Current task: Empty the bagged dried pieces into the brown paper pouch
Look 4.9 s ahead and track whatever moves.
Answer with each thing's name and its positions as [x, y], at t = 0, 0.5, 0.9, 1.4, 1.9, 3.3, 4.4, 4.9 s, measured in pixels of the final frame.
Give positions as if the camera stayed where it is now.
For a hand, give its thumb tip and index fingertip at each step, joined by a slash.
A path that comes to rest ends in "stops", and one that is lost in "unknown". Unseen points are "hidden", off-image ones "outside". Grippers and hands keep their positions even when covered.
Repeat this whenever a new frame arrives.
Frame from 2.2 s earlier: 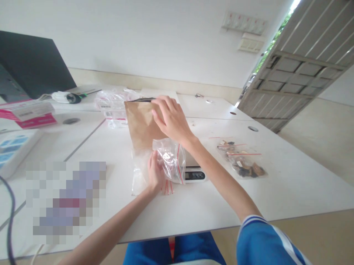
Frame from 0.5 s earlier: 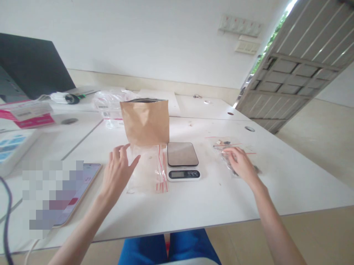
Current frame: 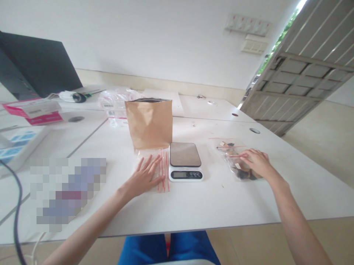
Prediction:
clear zip bag with red seal: [246, 166] [244, 159] [214, 164] [164, 182] [167, 163] [150, 148] hidden hidden
left hand: [162, 177]/[164, 162] [161, 176]/[160, 165] [166, 167]/[166, 166] [167, 159]/[167, 176] [156, 156]/[150, 175] [143, 146]/[154, 141] unknown
right hand: [242, 157]/[240, 158] [251, 151]/[253, 153] [216, 143]/[224, 153] [164, 156]/[170, 169] [189, 144]/[201, 155] [154, 150]/[151, 145] [152, 171]/[144, 154] [152, 168]/[149, 155]

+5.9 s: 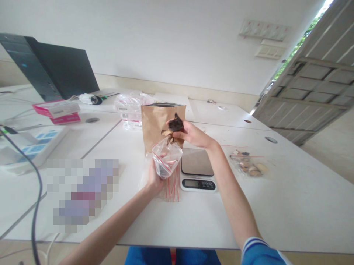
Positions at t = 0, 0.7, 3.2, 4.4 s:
clear zip bag with red seal: [166, 158] [167, 156] [167, 166] [154, 163]
handful of dark and tan dried pieces: [175, 126] [167, 98] hidden hidden
small bunch of brown dried pieces: hidden hidden [168, 176] [175, 156]
left hand: [158, 156]/[165, 156] [159, 154]/[166, 155] [160, 158]/[162, 161] [144, 154]/[142, 151]
right hand: [169, 134]/[166, 124] [170, 103]/[163, 91] [167, 180]/[163, 180] [178, 152]/[175, 151]

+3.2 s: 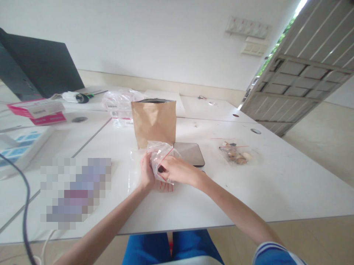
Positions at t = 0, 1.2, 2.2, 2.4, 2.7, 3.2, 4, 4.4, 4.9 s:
clear zip bag with red seal: [161, 160] [147, 158] [153, 169] [152, 168] [157, 172] [159, 165] [154, 164] stops
clear zip bag with red seal: [237, 156] [237, 156] [237, 156] [237, 156] [237, 156] [237, 156] [239, 155] [241, 157] [213, 163]
small bunch of brown dried pieces: [161, 169] [167, 149] hidden hidden hidden hidden hidden hidden hidden
left hand: [153, 153]/[155, 156] [137, 149]/[135, 146] [144, 163]/[147, 158] [141, 161]/[146, 157] [145, 160]/[149, 161] [144, 158]/[147, 157] [163, 167]/[166, 155] [165, 171]/[168, 158] [185, 169]/[187, 175]
right hand: [161, 172]/[157, 173] [170, 144]/[167, 144] [156, 97]/[157, 102] [163, 118]/[162, 125] [168, 146]/[173, 154] [166, 186]/[165, 174] [226, 153]/[232, 145] [234, 156]/[232, 151] [218, 170]/[204, 159]

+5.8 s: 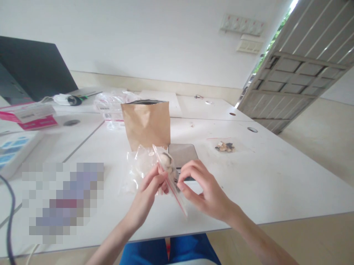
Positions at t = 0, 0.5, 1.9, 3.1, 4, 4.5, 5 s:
clear zip bag with red seal: [169, 177] [173, 178] [155, 150] [158, 153] [156, 154] [154, 155] [153, 152]
handful of pale dried pieces: hidden hidden hidden [156, 148] [154, 150] [153, 150] [167, 105]
left hand: [167, 171]/[168, 179] [174, 168]/[172, 182] [144, 142]/[153, 142] [148, 149]/[157, 149] [147, 151]/[155, 149] [148, 150]/[153, 149] [146, 151]/[152, 153]
right hand: [179, 187]/[179, 187] [170, 178]/[174, 187] [161, 137]/[155, 140] [154, 152]/[155, 147] [158, 159]/[149, 151] [154, 162]/[147, 153] [158, 106]/[165, 96]

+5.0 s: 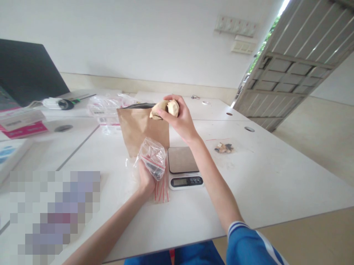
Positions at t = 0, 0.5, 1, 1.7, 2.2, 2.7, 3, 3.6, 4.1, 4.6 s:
clear zip bag with red seal: [153, 158] [154, 158] [154, 158] [155, 158] [155, 158] [152, 159] [156, 161] stops
handful of pale dried pieces: [166, 109] [140, 101] [139, 101] [142, 102] [141, 105] hidden hidden hidden hidden hidden
handful of dark and tan dried pieces: hidden hidden hidden hidden hidden hidden [153, 167] [156, 172] [155, 173] [160, 141]
left hand: [145, 156]/[151, 158] [144, 155]/[152, 157] [144, 154]/[151, 158] [144, 156]/[152, 157] [144, 155]/[151, 158] [144, 155]/[152, 154] [147, 155]/[153, 153] [146, 153]/[154, 155] [146, 154]/[151, 156] [146, 153]/[152, 151]
right hand: [157, 111]/[164, 100] [134, 106]/[136, 96] [136, 105]/[136, 96] [138, 105]/[138, 99] [139, 107]/[141, 107] [155, 155]/[148, 162] [158, 178]/[147, 164] [165, 184]/[155, 175] [161, 189]/[153, 176] [158, 149]/[155, 137]

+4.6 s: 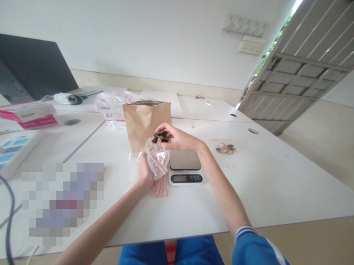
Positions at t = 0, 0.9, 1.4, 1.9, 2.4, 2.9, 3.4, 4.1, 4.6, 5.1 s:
clear zip bag with red seal: [157, 158] [157, 157] [159, 156] [172, 156] [184, 155] [148, 164] [144, 172] stops
clear zip bag with red seal: [226, 148] [226, 148] [226, 148] [226, 148] [226, 148] [226, 148] [226, 149] [205, 177] [167, 188] [170, 183]
left hand: [149, 149]/[154, 147] [146, 150]/[155, 150] [147, 149]/[156, 150] [155, 152]/[162, 154] [156, 141]/[165, 149] [142, 142]/[140, 150] [156, 170]/[158, 162] [153, 160]/[155, 160] [164, 171]/[162, 185] [172, 164]/[168, 178]
right hand: [159, 145]/[157, 134] [146, 103]/[146, 101] [149, 105]/[149, 105] [172, 138]/[171, 134] [181, 135]/[183, 137] [175, 136]/[174, 140] [219, 150]/[223, 146] [211, 181]/[209, 173] [192, 175]/[186, 183] [170, 175]/[171, 185]

